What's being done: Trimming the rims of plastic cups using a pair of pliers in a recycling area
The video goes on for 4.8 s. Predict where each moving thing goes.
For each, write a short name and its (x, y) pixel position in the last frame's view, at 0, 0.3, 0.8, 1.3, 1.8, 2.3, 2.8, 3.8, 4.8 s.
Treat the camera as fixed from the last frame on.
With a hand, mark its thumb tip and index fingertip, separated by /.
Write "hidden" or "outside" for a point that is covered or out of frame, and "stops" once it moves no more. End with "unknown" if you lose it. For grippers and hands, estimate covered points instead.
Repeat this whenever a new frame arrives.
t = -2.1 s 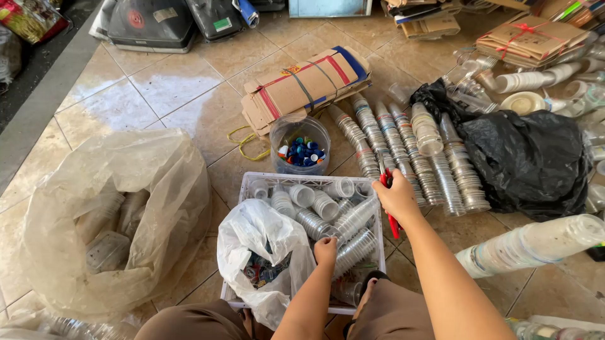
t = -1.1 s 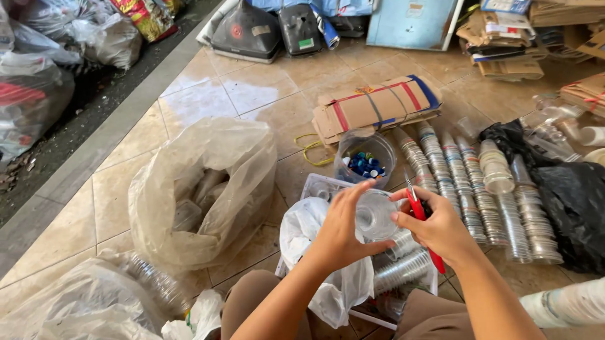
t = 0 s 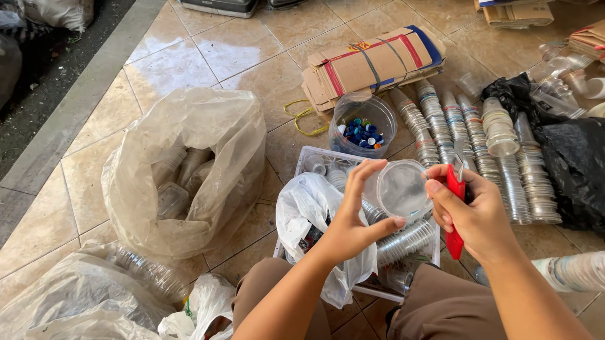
red-handled cutting tool: (456, 200) (441, 195) (432, 200) (431, 203) (433, 192) (425, 229) (409, 235) (422, 236) (434, 242)
clear plastic cup: (403, 189) (391, 189) (380, 178) (383, 195) (381, 186) (364, 174) (353, 176) (370, 184) (365, 172)
left hand: (402, 224)/(387, 165) (362, 180)/(382, 175) (373, 187)/(366, 171) (378, 189)/(398, 195) (379, 188)/(391, 187) (365, 182)/(355, 177) (350, 178)/(352, 174) (385, 192)/(377, 186) (370, 176)/(366, 174)
right hand: (433, 187)/(428, 178) (417, 196)/(418, 187) (409, 201)/(412, 196) (409, 198)/(412, 198) (409, 196)/(411, 185) (413, 194)/(400, 194) (395, 197)/(390, 201) (413, 193)/(406, 199) (414, 200)/(408, 204)

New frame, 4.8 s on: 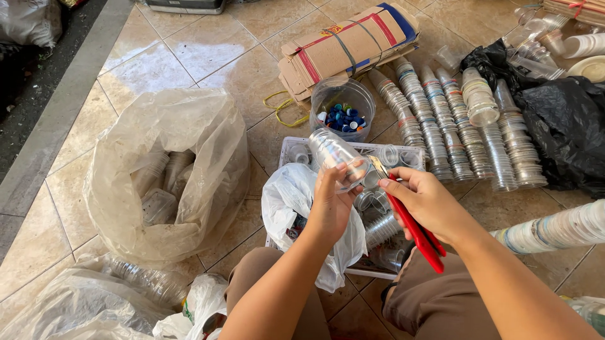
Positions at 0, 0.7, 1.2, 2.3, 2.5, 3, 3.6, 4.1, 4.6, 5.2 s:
red-handled cutting tool: (409, 219) (404, 224) (410, 220) (414, 221) (413, 223) (420, 220) (421, 229) (417, 232) (407, 219) (404, 218)
clear plastic cup: (337, 159) (341, 158) (336, 155) (342, 151) (342, 151) (356, 148) (364, 161) (351, 153) (347, 153) (346, 151)
left hand: (342, 162)/(339, 161) (336, 161)/(352, 156) (322, 159)/(350, 148) (336, 165)/(343, 140) (337, 166)/(344, 140) (350, 157)/(359, 139) (362, 160)/(380, 159) (347, 150)/(355, 144) (345, 150)/(348, 149) (348, 152)/(345, 149)
right hand: (386, 181)/(382, 186) (380, 185)/(372, 191) (388, 179)/(382, 185) (390, 181)/(383, 186) (391, 183)/(385, 184) (398, 177)/(393, 181) (404, 186)/(397, 188) (394, 183)/(391, 187) (386, 173)/(382, 180) (384, 170)/(378, 178)

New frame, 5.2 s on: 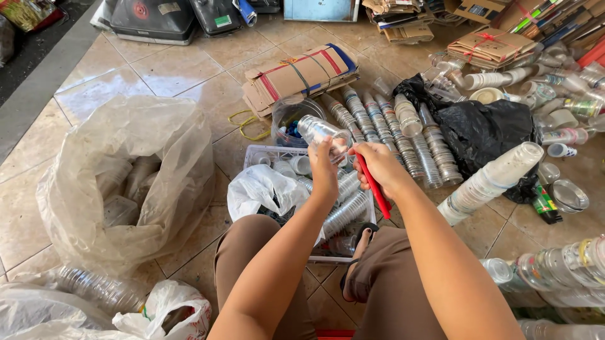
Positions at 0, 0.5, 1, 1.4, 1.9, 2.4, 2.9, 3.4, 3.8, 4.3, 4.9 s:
clear plastic cup: (324, 137) (325, 134) (324, 136) (328, 137) (327, 132) (318, 136) (309, 135) (315, 139) (316, 136) (312, 136) (306, 134)
left hand: (327, 135)/(322, 137) (332, 136)/(318, 134) (336, 138)/(316, 135) (339, 138)/(321, 137) (342, 136)/(321, 132) (338, 144)/(312, 134) (324, 141)/(303, 132) (323, 143)/(312, 138) (328, 140)/(314, 138) (333, 143)/(304, 136) (304, 135)/(298, 133)
right hand: (355, 144)/(350, 153) (356, 144)/(353, 153) (357, 142)/(351, 151) (359, 145)/(354, 153) (360, 146)/(355, 155) (354, 153)/(349, 162) (345, 153)/(340, 160) (346, 153)/(340, 161) (350, 148)/(344, 155) (347, 153)/(343, 157) (345, 153)/(343, 159)

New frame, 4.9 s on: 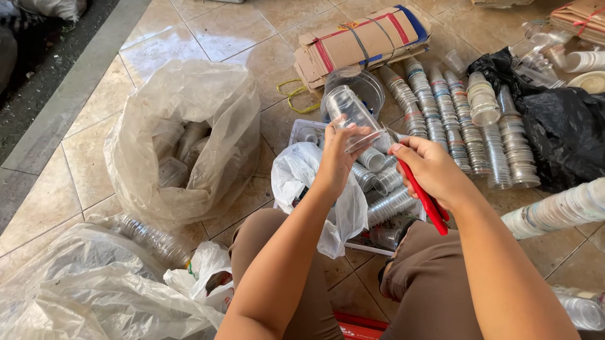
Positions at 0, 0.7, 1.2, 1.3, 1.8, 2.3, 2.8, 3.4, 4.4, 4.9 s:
left hand: (351, 122)/(345, 116) (354, 124)/(348, 123) (347, 123)/(335, 117) (350, 124)/(337, 119) (350, 121)/(332, 118) (354, 119)/(330, 115) (366, 124)/(345, 117) (329, 119)/(331, 121) stops
right hand: (397, 146)/(393, 152) (398, 147)/(389, 154) (397, 146)/(386, 158) (396, 142)/(385, 153) (395, 147)/(387, 156) (394, 148)/(387, 155) (389, 156)/(383, 160) (391, 155)/(381, 164) (400, 152)/(388, 161) (389, 160)/(379, 167)

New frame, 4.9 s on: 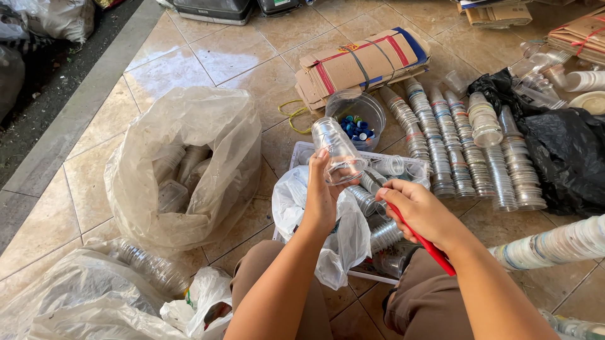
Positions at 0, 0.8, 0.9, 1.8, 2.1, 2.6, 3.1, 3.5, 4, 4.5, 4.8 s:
red-handled cutting tool: (414, 229) (406, 225) (406, 224) (401, 223) (401, 226) (401, 225) (403, 221) (406, 223) (405, 223) (415, 226) (416, 226)
clear plastic cup: (338, 151) (343, 150) (348, 151) (345, 150) (342, 150) (344, 153) (350, 156) (347, 157) (344, 155) (355, 155) (358, 156)
left hand: (321, 150)/(329, 146) (330, 149)/(331, 146) (337, 152)/(334, 148) (338, 154)/(337, 140) (333, 152)/(335, 142) (339, 157)/(336, 146) (351, 157)/(343, 149) (347, 156)/(337, 152) (352, 156)/(333, 151) (366, 164)/(353, 148) (371, 163)/(354, 150)
right hand: (385, 192)/(375, 198) (385, 182)/(378, 190) (385, 182)/(376, 190) (384, 185)/(379, 191) (385, 187)/(379, 191) (381, 187)/(377, 192) (382, 189)/(379, 193) (385, 190)/(383, 190) (385, 189)/(384, 188) (395, 186)/(388, 189) (394, 186)/(388, 191)

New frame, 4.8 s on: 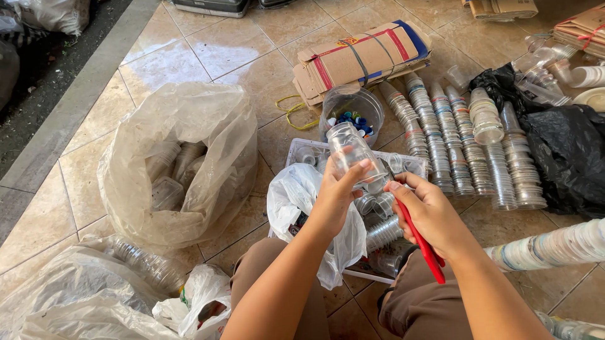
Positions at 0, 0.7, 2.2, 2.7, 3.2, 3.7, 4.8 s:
red-handled cutting tool: (415, 227) (418, 234) (420, 208) (359, 193) (340, 219) (383, 199) (446, 209)
clear plastic cup: (355, 154) (348, 149) (365, 168) (262, 156) (253, 158) (329, 181) (382, 186)
left hand: (368, 161)/(352, 147) (363, 154)/(344, 144) (352, 166)/(368, 163) (260, 157)/(267, 151) (236, 162)/(252, 153) (296, 163)/(321, 178) (393, 212)/(378, 158)
right hand: (393, 185)/(386, 190) (393, 185)/(387, 192) (390, 190)/(393, 177) (346, 199)/(353, 203) (347, 229)/(335, 182) (355, 176)/(354, 168) (417, 190)/(416, 189)

